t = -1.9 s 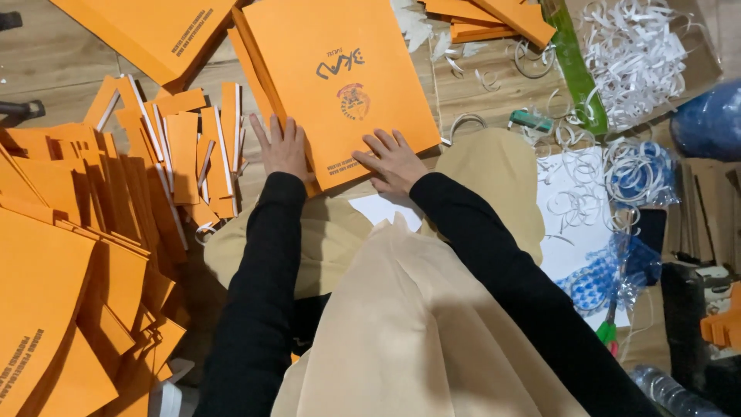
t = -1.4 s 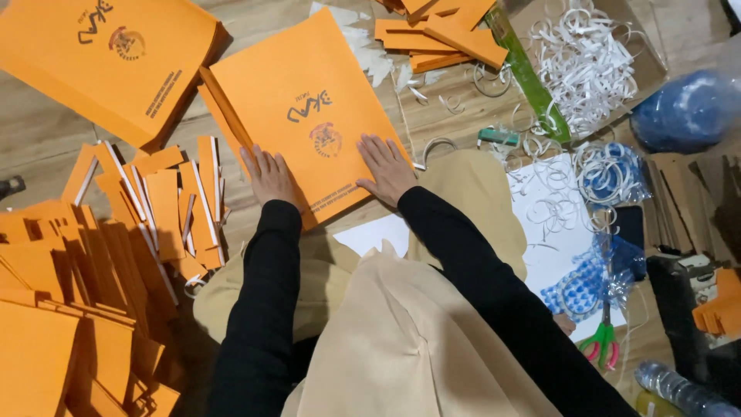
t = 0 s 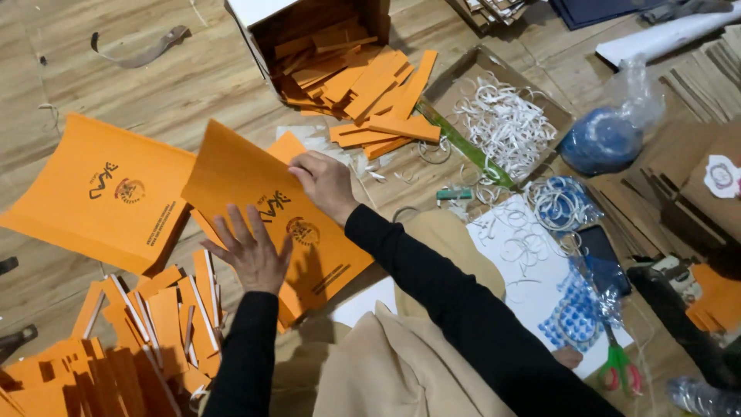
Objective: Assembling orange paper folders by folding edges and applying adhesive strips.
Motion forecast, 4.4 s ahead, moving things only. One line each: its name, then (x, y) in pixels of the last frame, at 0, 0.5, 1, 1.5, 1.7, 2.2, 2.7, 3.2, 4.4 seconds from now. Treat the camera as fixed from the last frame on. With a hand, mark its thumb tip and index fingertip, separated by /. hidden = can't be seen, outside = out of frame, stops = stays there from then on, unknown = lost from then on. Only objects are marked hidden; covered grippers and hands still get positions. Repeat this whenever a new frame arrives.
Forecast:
orange printed paper folder: (272, 220) (274, 287) (249, 198) (294, 237) (292, 243) (271, 237) (284, 259) (261, 237) (242, 156)
left hand: (286, 230)/(251, 203) (195, 236)/(187, 246) (229, 286)/(122, 327) (272, 304)/(270, 306) (274, 310)/(272, 313) (279, 297)/(283, 293) (273, 293)/(271, 295) (209, 308)/(223, 305) (262, 320)/(260, 310)
right hand: (289, 168)/(290, 169) (311, 222)/(315, 222) (394, 197)/(396, 198) (381, 224)/(382, 224) (372, 246)/(373, 235) (355, 253)/(355, 260) (333, 320)/(340, 317) (347, 298)/(349, 294) (356, 199)/(349, 187)

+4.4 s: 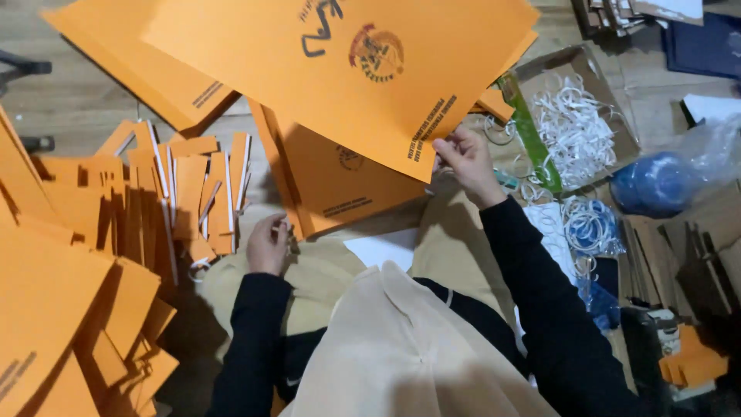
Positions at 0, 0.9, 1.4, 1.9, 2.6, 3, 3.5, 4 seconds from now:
orange printed paper folder: (336, 180) (335, 139) (332, 138) (335, 141) (335, 139) (386, 130) (383, 137) (383, 137)
orange adhesive paper strip: hidden hidden hidden hidden hidden hidden (206, 200) (376, 218)
left hand: (284, 226)/(285, 216) (306, 205)/(295, 203) (297, 207)/(292, 199) (298, 209)/(292, 199) (295, 209)/(290, 202) (299, 206)/(289, 198) (231, 214)/(219, 217) (336, 239)/(333, 232)
right hand: (436, 141)/(433, 128) (312, 213)/(323, 205) (311, 235)/(312, 210) (319, 231)/(313, 215) (342, 194)/(342, 194) (525, 177)/(526, 178) (385, 198)/(381, 187) (335, 245)/(329, 227)

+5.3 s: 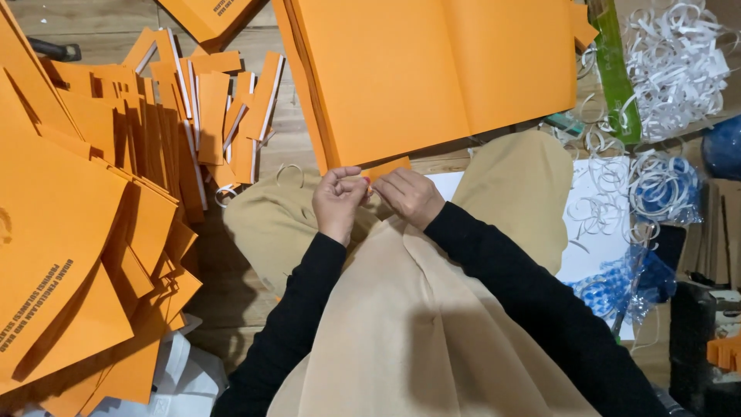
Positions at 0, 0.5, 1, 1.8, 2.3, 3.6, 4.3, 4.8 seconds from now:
orange adhesive paper strip: (382, 173) (353, 139) (428, 133) (432, 178) (479, 195) (396, 150) stops
white tape backing strip: hidden hidden (416, 117) (413, 186) (440, 156) hidden hidden hidden
left hand: (365, 180)/(357, 170) (312, 172)/(300, 156) (414, 203)/(424, 194) (414, 182)/(414, 161) (373, 202)/(371, 187) (337, 165)/(329, 152) (336, 167)/(331, 152) (359, 195)/(370, 160)
right hand: (373, 189)/(377, 186) (599, 109)/(593, 110) (430, 126)/(416, 121) (431, 164)/(416, 174) (476, 198)/(480, 184) (382, 155)/(388, 151) stops

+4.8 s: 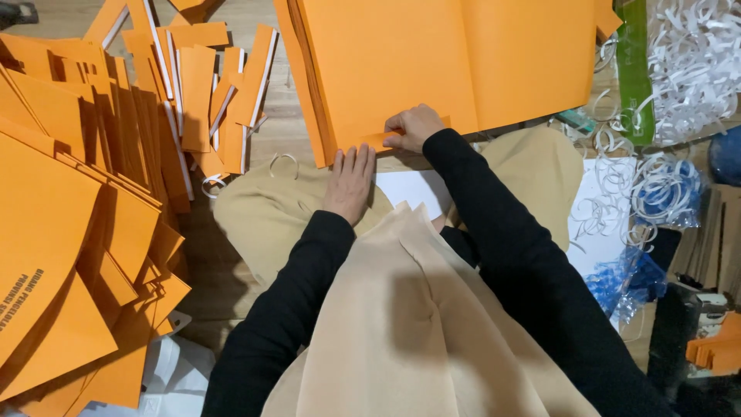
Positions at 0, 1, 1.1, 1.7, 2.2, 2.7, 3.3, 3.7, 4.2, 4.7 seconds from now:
orange adhesive paper strip: (256, 75) (256, 75) (256, 75) (256, 75) (256, 75) (256, 75) (256, 75) (266, 70) (376, 173) (398, 171)
white tape backing strip: hidden hidden hidden hidden hidden (265, 75) (265, 75) (275, 78) (332, 115) (411, 165)
left hand: (359, 186)/(372, 150) (364, 171)/(371, 149) (364, 170)/(371, 149) (365, 169)/(370, 149) (369, 166)/(382, 145) (365, 174)/(364, 152) (252, 128)/(247, 125) (257, 119)/(249, 119) (338, 189)/(334, 179) (368, 195)/(343, 163)
right hand: (382, 143)/(386, 135) (440, 126)/(453, 127) (442, 126)/(453, 126) (441, 126)/(451, 125) (422, 137)/(421, 125) (442, 162)/(443, 133) (437, 147)/(449, 138) (436, 147)/(447, 136) (363, 191)/(361, 179) (382, 206)/(380, 195)

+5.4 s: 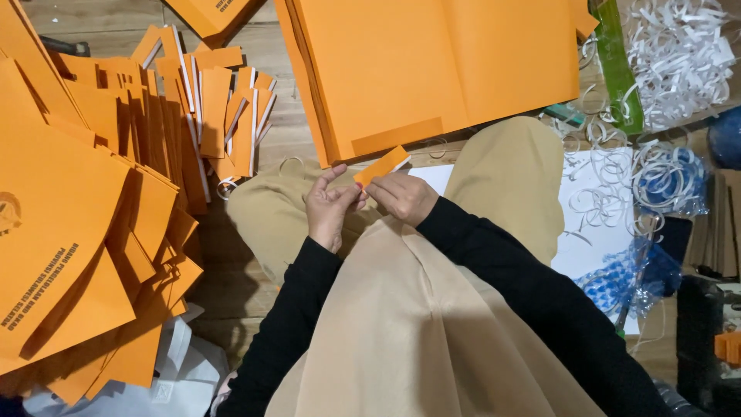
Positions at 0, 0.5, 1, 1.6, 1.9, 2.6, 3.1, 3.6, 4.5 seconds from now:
orange adhesive paper strip: (381, 167) (358, 146) (392, 80) outside outside outside outside outside outside
white tape backing strip: (397, 167) (564, 113) hidden hidden hidden hidden hidden hidden hidden
left hand: (357, 186)/(343, 167) (317, 185)/(306, 162) (351, 93)/(359, 90) (322, 21)/outside (352, 18)/outside (354, 13)/outside (358, 13)/outside (355, 12)/outside (355, 10)/outside
right hand: (368, 195)/(367, 187) (606, 106)/(602, 104) (439, 49)/(431, 36) outside outside outside outside outside outside

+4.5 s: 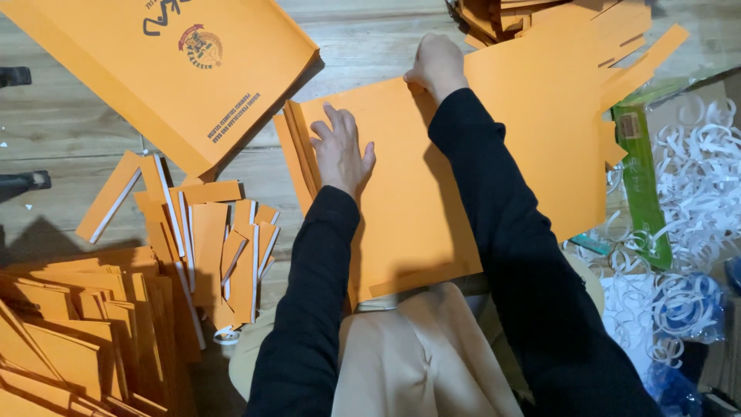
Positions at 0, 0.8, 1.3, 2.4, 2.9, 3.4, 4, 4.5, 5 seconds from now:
orange printed paper folder: (452, 168) (452, 168) (450, 174) (454, 182) (457, 179) (452, 175) (392, 176) (388, 186) (386, 171)
orange adhesive paper strip: (373, 97) (366, 111) (366, 111) (366, 111) (366, 111) (366, 111) hidden hidden hidden
left hand: (370, 141)/(338, 112) (371, 175)/(343, 132) (379, 304)/(350, 274) (359, 302)/(363, 287) (350, 264)/(367, 226) (364, 293)/(353, 219) (338, 233)/(331, 179) (331, 225)/(351, 184) (344, 256)/(351, 212)
right hand: (406, 81)/(422, 75) (404, 155)/(430, 112) (507, 242)/(550, 222) (365, 274)/(369, 274) (411, 245)/(409, 244) (612, 224)/(603, 224) (405, 298)/(401, 280) (389, 298)/(381, 268) (476, 233)/(498, 220)

